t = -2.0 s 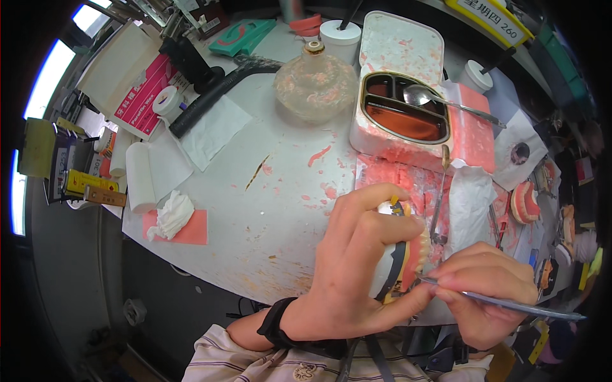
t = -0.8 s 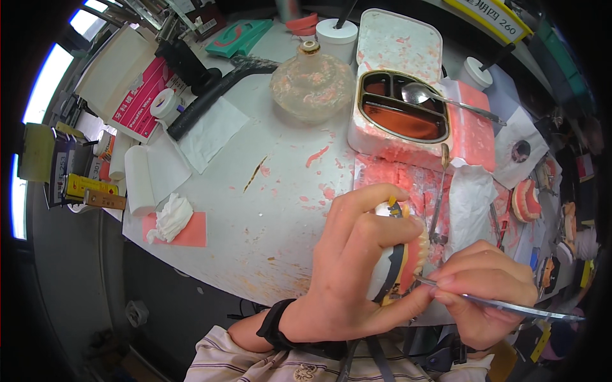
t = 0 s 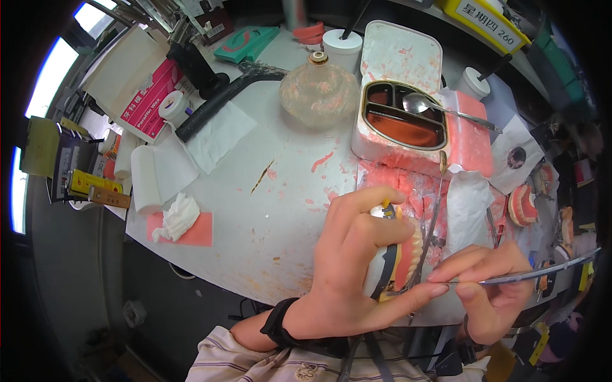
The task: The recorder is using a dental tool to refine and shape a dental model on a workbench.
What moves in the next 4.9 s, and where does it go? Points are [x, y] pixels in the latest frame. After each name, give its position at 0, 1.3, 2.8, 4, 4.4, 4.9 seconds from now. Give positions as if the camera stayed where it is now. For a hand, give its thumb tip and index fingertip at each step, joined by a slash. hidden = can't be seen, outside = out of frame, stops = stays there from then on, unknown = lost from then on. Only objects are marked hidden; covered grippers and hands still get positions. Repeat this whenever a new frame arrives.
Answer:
wax denture model on metal articulator: [398, 253] [401, 252] [242, 104] [294, 40] [293, 161] [401, 250]
flat silver-blue wax carver: [502, 279] [502, 300] [512, 255] [504, 243] [556, 181] [555, 197]
left hand: [426, 283]/[403, 225] [422, 278]/[409, 229] [215, 88]/[262, 65] [309, 82]/[314, 19] [351, 266]/[271, 72] [434, 303]/[391, 178]
right hand: [448, 288]/[457, 277] [428, 285]/[440, 269] [468, 251]/[475, 256] [469, 236]/[459, 234] [524, 162]/[524, 162] [520, 172]/[521, 174]

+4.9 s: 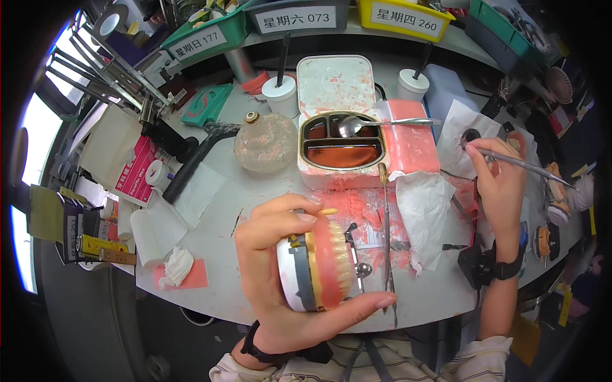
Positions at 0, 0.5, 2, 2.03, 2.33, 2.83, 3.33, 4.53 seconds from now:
wax denture model on metal articulator: [320, 263] [341, 261] [339, 258] [339, 258] [346, 259] [344, 262] [338, 259] [208, 140]
flat silver-blue wax carver: [518, 163] [480, 278] [462, 274] [464, 278] [462, 289] [457, 288] [463, 275] [501, 237]
creased white tissue: [423, 215] [423, 215] [423, 215] [423, 215] [423, 215] [423, 215] [423, 215] [440, 221]
left hand: [380, 304]/[292, 211] [385, 278]/[339, 223] [384, 270]/[342, 228] [383, 270]/[342, 228] [381, 279]/[338, 225] [379, 274]/[344, 227] [385, 279]/[333, 221] [248, 179]/[214, 107]
right hand: [472, 154]/[474, 155] [392, 285]/[404, 272] [402, 281]/[416, 262] [396, 283]/[409, 265] [384, 283]/[391, 271] [381, 287]/[387, 272] [390, 278]/[401, 266] [471, 212]/[480, 208]

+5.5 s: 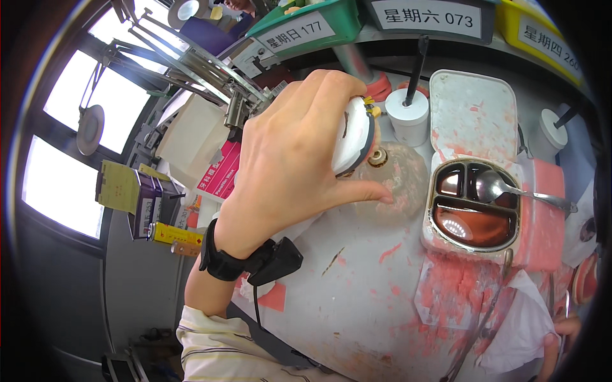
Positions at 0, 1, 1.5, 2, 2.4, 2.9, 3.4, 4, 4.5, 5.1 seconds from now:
wax denture model on metal articulator: [356, 136] [419, 366] [443, 376] outside outside [375, 346] [307, 304] [284, 319] [302, 346] [346, 371]
creased white tissue: hidden [510, 337] [497, 363] [481, 361] [498, 360] [548, 325] [544, 327] [545, 315] [556, 313] [556, 313]
slim dark steel carving tool: [457, 364] [457, 364] [457, 364] [457, 364] [457, 364] [457, 364] [457, 364] [457, 364] [453, 370] [515, 336]
left hand: [376, 191]/[356, 92] outside/[434, 303] outside/[449, 348] outside/[446, 375] outside/[454, 379] outside/[355, 272] [260, 311]/[312, 272] [262, 359]/[288, 287] [308, 379]/[275, 309] outside/[336, 327]

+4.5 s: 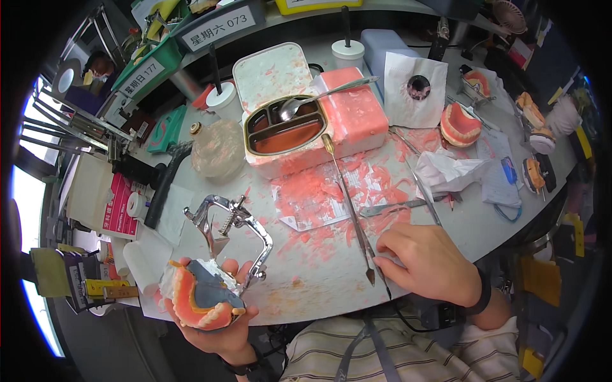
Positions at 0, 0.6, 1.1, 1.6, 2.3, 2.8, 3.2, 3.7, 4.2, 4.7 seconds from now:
wax denture model on metal articulator: [206, 291] [247, 291] [274, 271] [283, 266] [275, 265] [292, 275] stops
slim dark steel carving tool: [376, 263] [410, 200] [461, 209] [374, 231] [413, 235] [375, 248] [371, 281] [361, 303] stops
left hand: [228, 321]/[173, 270] [216, 332]/[220, 259] [336, 307]/[254, 243] [343, 311]/[261, 242] [342, 291]/[254, 243] [341, 323]/[271, 259] [339, 323]/[283, 270] [329, 326]/[277, 277] stops
right hand: [388, 251]/[393, 243] [435, 245]/[443, 238] [472, 218]/[453, 202] [412, 188]/[387, 207] [358, 274]/[351, 263] [339, 286]/[338, 267] [317, 305]/[326, 286] [313, 307]/[312, 293] [317, 307]/[314, 295] [309, 313]/[314, 299]

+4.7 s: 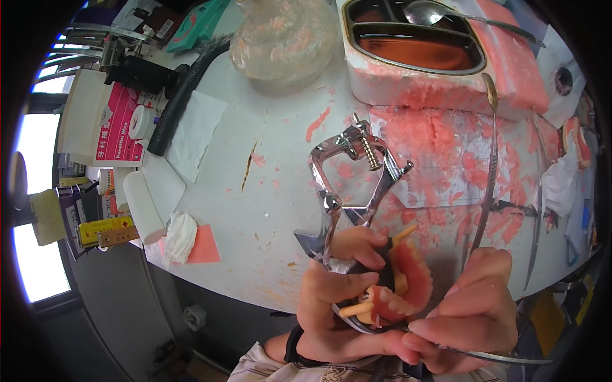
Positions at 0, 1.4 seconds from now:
right hand: [389, 341]/[411, 335] [381, 335]/[399, 325]

